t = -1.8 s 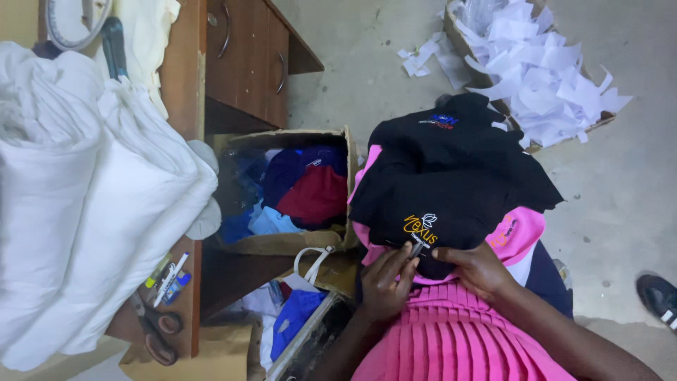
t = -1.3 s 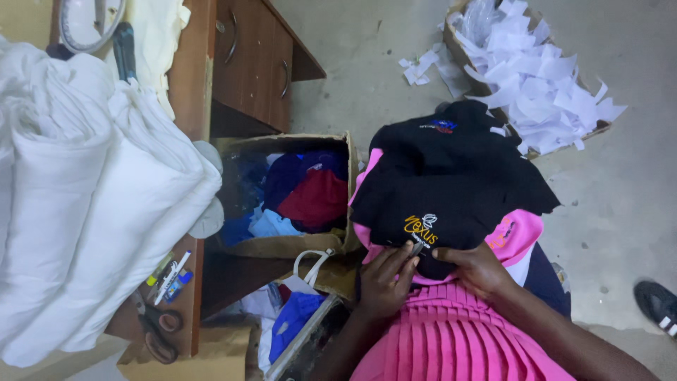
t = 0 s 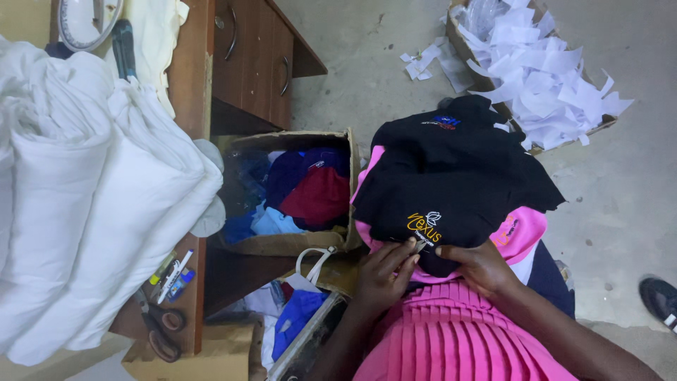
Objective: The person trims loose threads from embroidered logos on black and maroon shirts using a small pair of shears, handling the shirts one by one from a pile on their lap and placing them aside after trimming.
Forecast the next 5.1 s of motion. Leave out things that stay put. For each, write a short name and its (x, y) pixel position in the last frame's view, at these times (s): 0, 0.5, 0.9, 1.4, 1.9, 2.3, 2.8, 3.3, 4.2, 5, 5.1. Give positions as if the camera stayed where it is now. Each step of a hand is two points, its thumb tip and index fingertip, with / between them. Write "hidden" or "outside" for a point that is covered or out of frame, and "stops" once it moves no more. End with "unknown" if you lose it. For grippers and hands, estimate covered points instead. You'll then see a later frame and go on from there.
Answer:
left hand: (415, 256)/(414, 241) (416, 253)/(413, 240) (415, 251)/(413, 237) (423, 255)/(416, 237) (427, 253)/(421, 237) (429, 254)/(422, 236) stops
right hand: (434, 251)/(434, 219) (433, 251)/(431, 224) (434, 249)/(435, 217) (433, 245)/(431, 226) (449, 222)/(439, 210) (452, 221)/(439, 209) (452, 221)/(439, 216) (449, 222)/(437, 213) (448, 221)/(440, 219) (450, 222)/(449, 204) (449, 227)/(448, 208)

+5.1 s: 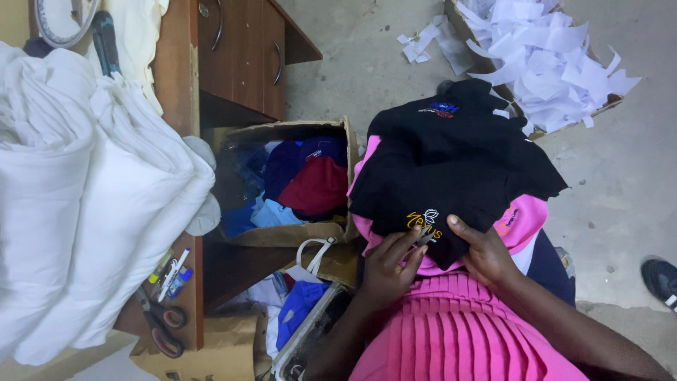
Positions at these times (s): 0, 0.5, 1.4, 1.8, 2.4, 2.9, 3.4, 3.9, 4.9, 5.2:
small metal thread cutter: (423, 237) (423, 235) (424, 235) (419, 238) (425, 244) (423, 244) (422, 243) (426, 240) (393, 213) hidden
left hand: (426, 247)/(423, 230) (427, 245)/(421, 229) (422, 245)/(423, 233) (406, 241)/(413, 227) (411, 244)/(421, 229) (414, 248)/(420, 234) (416, 245)/(423, 236) (421, 245)/(423, 228) (386, 223)/(393, 212) (433, 299)/(437, 292)
right hand: (446, 220)/(445, 201) (441, 223)/(442, 207) (444, 225)/(444, 208) (457, 230)/(448, 212) (461, 232)/(451, 215) (461, 233)/(452, 214) (461, 231)/(452, 213) (451, 232)/(450, 217) (456, 241)/(452, 220) (473, 244)/(447, 221)

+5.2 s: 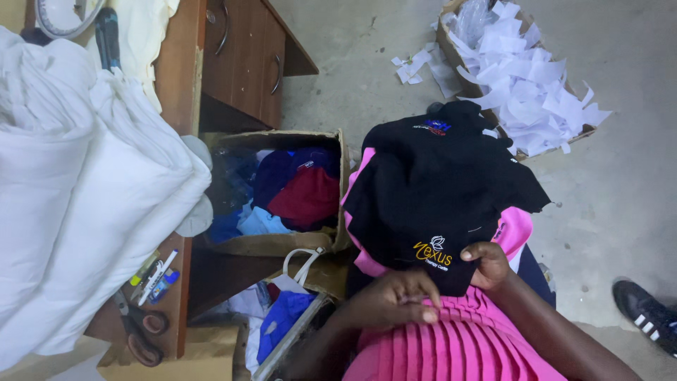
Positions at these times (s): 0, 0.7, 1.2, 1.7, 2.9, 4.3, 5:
black embroidered shirt: (440, 199) (435, 196) (436, 186) (429, 179) (443, 179) (442, 188) (439, 188)
blue lighter: (164, 286) (164, 286) (164, 286) (164, 286) (164, 286) (412, 232) (416, 225)
left hand: (430, 304)/(433, 298) (348, 219)/(335, 196) (307, 231)/(290, 215) (190, 282)/(186, 285) (189, 278)/(153, 294) (407, 217)/(419, 241) (417, 219)/(421, 239)
right hand: (465, 254)/(440, 232) (457, 260)/(442, 240) (468, 249)/(464, 223) (458, 256)/(448, 229) (465, 243)/(461, 228) (458, 247)/(447, 214) (456, 249)/(450, 218)

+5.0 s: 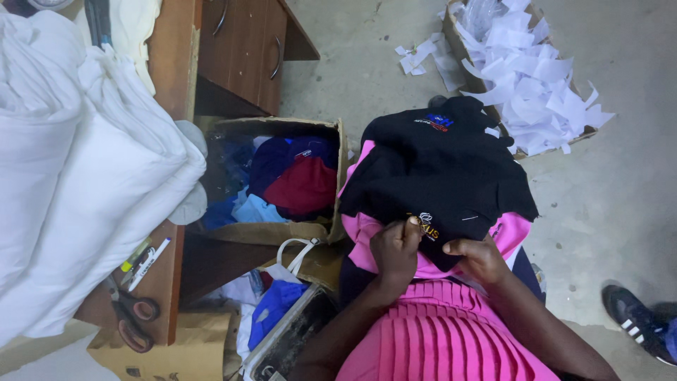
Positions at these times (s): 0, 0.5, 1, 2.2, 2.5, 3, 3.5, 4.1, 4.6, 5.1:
black embroidered shirt: (437, 186) (431, 188) (435, 195) (402, 195) (415, 184) (429, 183) (409, 185) (363, 153) (466, 140) (466, 140)
maroon embroidered shirt: (301, 186) (301, 186) (301, 186) (301, 186) (301, 186) (301, 186) (301, 186) (300, 184) (283, 162) (413, 196)
blue lighter: (413, 223) (418, 226) (398, 254) (157, 267) stops
left hand: (414, 218)/(416, 238) (418, 219)/(418, 239) (395, 252)/(417, 264) (162, 277)/(148, 263) (311, 255)/(312, 249) (427, 270)/(429, 264) (319, 235)/(324, 229) (321, 196)/(320, 185) (274, 192)/(279, 185) (423, 285)/(446, 287)
right hand: (450, 248)/(447, 217) (445, 254)/(442, 230) (432, 273)/(429, 279) (445, 218)/(433, 215) (465, 210)/(453, 211) (468, 206)/(455, 208) (454, 265)/(478, 278) (406, 233)/(396, 195) (397, 217)/(387, 197) (507, 181)/(491, 179)

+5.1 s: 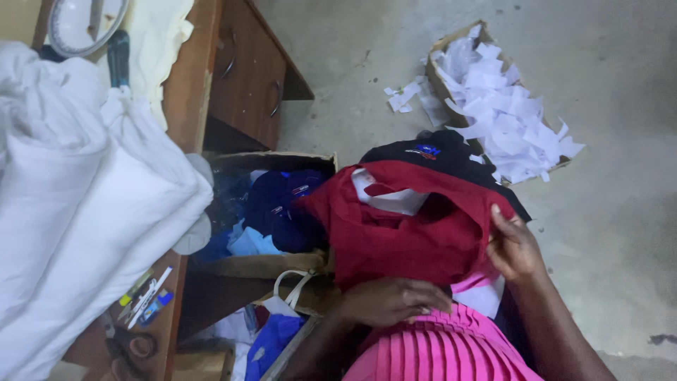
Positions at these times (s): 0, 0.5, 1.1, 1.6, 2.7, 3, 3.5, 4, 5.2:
maroon embroidered shirt: (410, 224) (427, 229) (412, 252) (423, 244) stops
small metal thread cutter: hidden hidden hidden hidden (432, 249) (425, 246) (430, 264) stops
left hand: (427, 309)/(448, 310) (377, 218)/(375, 216) (477, 335)/(463, 335) (418, 269)/(426, 253) (431, 259)/(430, 240) (427, 259)/(423, 234) (425, 274)/(426, 252) stops
right hand: (495, 208)/(480, 207) (491, 209)/(488, 209) (464, 212)/(438, 218) (447, 261)/(443, 246) (453, 272)/(447, 263) (464, 265)/(459, 251) (465, 266)/(464, 250) (461, 274)/(461, 255) (465, 271)/(463, 255)

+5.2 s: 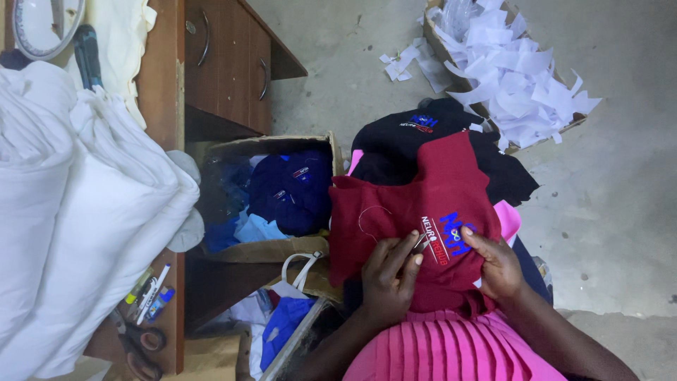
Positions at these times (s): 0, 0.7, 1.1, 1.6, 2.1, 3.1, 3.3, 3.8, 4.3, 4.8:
right hand: (467, 248)/(464, 231) (465, 255)/(464, 237) (466, 254)/(464, 236) (464, 237)/(451, 230) (463, 238)/(446, 228) (462, 237)/(448, 231) (461, 238)/(445, 230) (466, 245)/(460, 231) (466, 234)/(456, 224) (466, 237)/(457, 226)

